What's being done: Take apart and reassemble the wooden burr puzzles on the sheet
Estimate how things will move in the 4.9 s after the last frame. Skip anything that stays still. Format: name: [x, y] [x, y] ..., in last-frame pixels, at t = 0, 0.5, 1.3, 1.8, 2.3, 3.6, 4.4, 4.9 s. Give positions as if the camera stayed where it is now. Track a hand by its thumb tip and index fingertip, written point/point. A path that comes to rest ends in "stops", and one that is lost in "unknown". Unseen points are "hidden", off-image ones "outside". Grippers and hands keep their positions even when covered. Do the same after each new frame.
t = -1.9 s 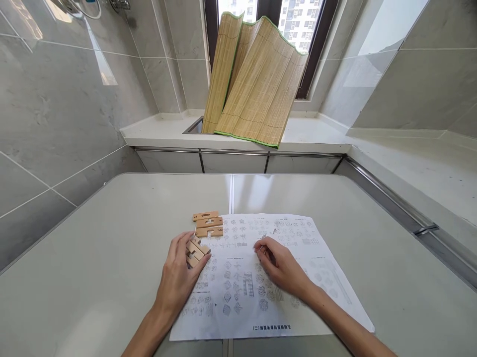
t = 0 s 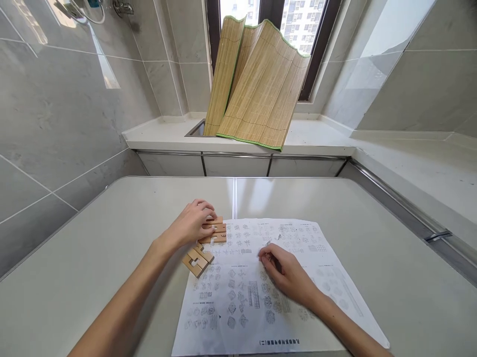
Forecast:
flat brown notched puzzle slat: [215, 238] [219, 236] [233, 236] [234, 241] [239, 260] [239, 258] [293, 225] [290, 228]
flat brown slotted puzzle slat: [215, 220] [220, 220] [234, 222] [235, 226] [251, 239] [235, 232] [267, 236] [264, 235]
flat brown notched puzzle slat: [217, 228] [219, 227] [234, 227] [235, 231] hidden hidden hidden hidden
left hand: [215, 229]/[217, 223] [214, 235]/[207, 231] [224, 225]/[225, 230] [226, 229]/[226, 237] [246, 242]/[242, 247] [230, 234]/[231, 237] [262, 241]/[264, 244] [270, 244]/[266, 229]
right hand: [263, 256]/[260, 262] [265, 257]/[261, 262] [266, 256]/[262, 261] [265, 256]/[261, 260] [267, 257]/[261, 257] [249, 262]/[248, 261] [297, 230]/[295, 235] [296, 236]/[290, 241]

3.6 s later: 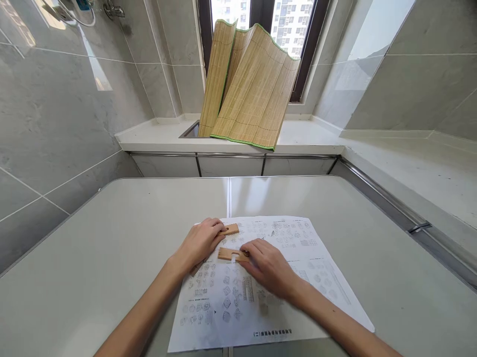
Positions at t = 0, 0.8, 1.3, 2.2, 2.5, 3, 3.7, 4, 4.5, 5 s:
flat brown notched puzzle slat: [233, 255] [285, 222] [282, 226] [272, 244] [271, 247] [269, 247] [270, 249] stops
flat brown slotted puzzle slat: [228, 230] [259, 234] [256, 234] [251, 232] [254, 230] [254, 230] [258, 230] stops
left hand: [224, 232]/[226, 236] [255, 238]/[258, 241] [261, 239]/[258, 227] [252, 245]/[254, 223] [253, 248]/[256, 224] [252, 248]/[256, 222] [250, 250]/[261, 225] stops
right hand: [243, 259]/[242, 258] [289, 227]/[287, 232] [287, 232]/[282, 237] [272, 247]/[266, 247] [270, 248]/[262, 249] [267, 249]/[260, 249] [265, 250]/[258, 254] stops

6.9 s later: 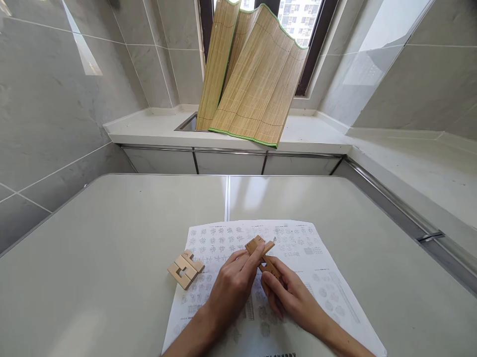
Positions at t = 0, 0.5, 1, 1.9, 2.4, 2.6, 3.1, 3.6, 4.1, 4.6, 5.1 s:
flat brown notched puzzle slat: [265, 258] [279, 239] [282, 236] [273, 241] [270, 245] [270, 247] [269, 253] [267, 266] [266, 270] [274, 266] [271, 263]
flat brown slotted puzzle slat: [266, 249] [277, 235] [280, 233] [273, 239] [269, 243] [267, 246] [269, 242] [265, 256] [260, 272] [271, 265] [269, 262]
flat brown notched puzzle slat: hidden [251, 250] [254, 254] [246, 256] [242, 248] [248, 247] [261, 254] [263, 260] [270, 265] [278, 262] [272, 258]
left hand: [257, 265]/[269, 243] [252, 258]/[247, 243] [248, 258]/[249, 258] [245, 241]/[245, 248] [242, 241]/[246, 251] [245, 245]/[252, 248] [250, 249]/[263, 253] [252, 252]/[260, 251] [260, 257]/[259, 253] [262, 259]/[262, 268] [263, 263]/[261, 281]
right hand: [262, 271]/[262, 281] [281, 246]/[275, 252] [287, 240]/[280, 247] [282, 246]/[277, 258] [280, 248]/[272, 258] [277, 251]/[272, 263] [273, 256]/[275, 271] [271, 265]/[274, 282] [272, 278]/[268, 299] [281, 275]/[276, 294] [281, 266]/[275, 287]

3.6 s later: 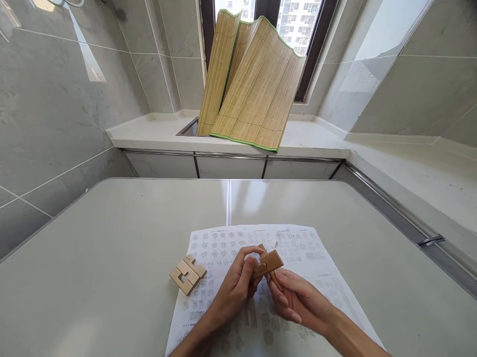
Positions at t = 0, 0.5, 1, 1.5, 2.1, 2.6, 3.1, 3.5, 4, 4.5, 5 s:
flat brown notched puzzle slat: [271, 272] [270, 275] [278, 272] [274, 268] [274, 269] [270, 264] [271, 265] [286, 238] [314, 232] [316, 236] [317, 235]
flat brown slotted puzzle slat: [268, 261] [264, 277] [275, 271] [272, 267] [275, 270] [267, 261] [272, 275] [286, 239] [318, 233] stops
flat brown notched puzzle slat: [267, 265] [274, 270] [282, 267] [276, 263] [278, 266] [271, 258] [278, 261] [288, 239] [315, 235] stops
pale notched wooden puzzle bar: [181, 281] [181, 281] [181, 281] [181, 281] [181, 281] [181, 281] [181, 281] [181, 281] [181, 281] [182, 288] [215, 279]
pale notched wooden puzzle bar: [189, 274] [189, 274] [189, 274] [189, 274] [189, 274] [189, 274] [189, 274] [189, 274] [189, 274] [188, 277] [221, 268]
pale notched wooden puzzle bar: [197, 267] [197, 267] [197, 267] [197, 267] [197, 267] [197, 267] [197, 267] [197, 267] [196, 269] [195, 270] [227, 263]
left hand: [256, 257]/[263, 256] [263, 262]/[262, 258] [266, 264]/[266, 274] [267, 268]/[264, 287] [268, 272]/[262, 289] [265, 268]/[260, 285] [265, 272]/[265, 284] [255, 261]/[257, 251] [228, 262]/[231, 252] [200, 281]/[186, 255] [229, 276]/[222, 246]
right hand: [274, 270]/[278, 288] [275, 284]/[272, 306] [284, 281]/[279, 300] [285, 271]/[278, 293] [282, 270]/[275, 296] [283, 279]/[286, 299] [282, 268]/[279, 288] [293, 247]/[297, 268] [312, 235]/[315, 240] [305, 241]/[305, 246] [288, 256]/[292, 266]

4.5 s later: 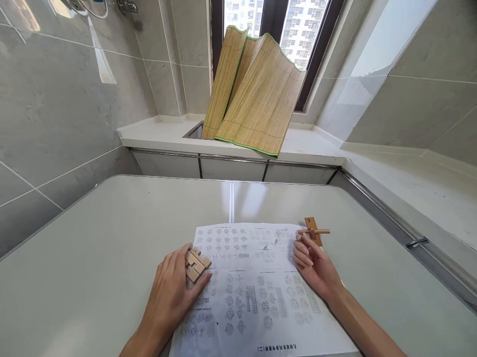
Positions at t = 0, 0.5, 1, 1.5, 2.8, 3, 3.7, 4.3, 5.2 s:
pale notched wooden puzzle bar: [192, 273] [222, 264] [262, 267] [253, 259] [265, 267] [264, 266] [250, 251] [251, 252] [262, 265]
pale notched wooden puzzle bar: [196, 264] [227, 257] [268, 266] [264, 264] hidden hidden [268, 265] [277, 253] [270, 264]
pale notched wooden puzzle bar: [202, 259] [233, 253] [275, 265] [276, 258] [264, 263] [263, 264] [248, 245] [249, 246] [258, 259]
left hand: [206, 269]/[193, 245] [233, 265]/[228, 238] [274, 289]/[270, 247] [265, 282]/[256, 246] [276, 296]/[269, 257] [276, 293]/[269, 257] [261, 265]/[250, 239] [261, 266]/[250, 240] [271, 283]/[262, 250]
right hand: [303, 235]/[302, 240] [288, 247]/[291, 257] [277, 258]/[281, 263] [275, 269]/[277, 266] [274, 268]/[270, 261] [273, 268]/[269, 260] [273, 270]/[268, 258] [276, 256]/[271, 256] [271, 269]/[272, 266]

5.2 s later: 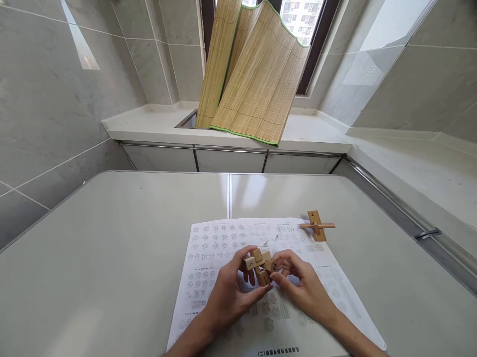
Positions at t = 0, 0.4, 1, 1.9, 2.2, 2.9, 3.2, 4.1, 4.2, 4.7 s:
pale notched wooden puzzle bar: [260, 269] [260, 269] [265, 275] [295, 230] [296, 225] [289, 217] stops
pale notched wooden puzzle bar: [269, 266] [267, 262] [267, 271] [296, 232] [297, 226] [288, 216] stops
pale notched wooden puzzle bar: [256, 261] [257, 260] [262, 265] [295, 226] [294, 222] [290, 216] stops
left hand: [270, 287]/[260, 251] [268, 289]/[259, 251] [274, 299]/[268, 258] [261, 267]/[262, 256] [263, 271]/[266, 272] [262, 271]/[260, 294] stops
right hand: [270, 271]/[271, 266] [275, 272]/[269, 263] [280, 266]/[269, 263] [299, 228]/[297, 242] [289, 236]/[293, 249] [272, 252]/[274, 262] [273, 250]/[271, 247] [291, 234]/[290, 237] [298, 229]/[293, 235] [314, 224]/[313, 228]

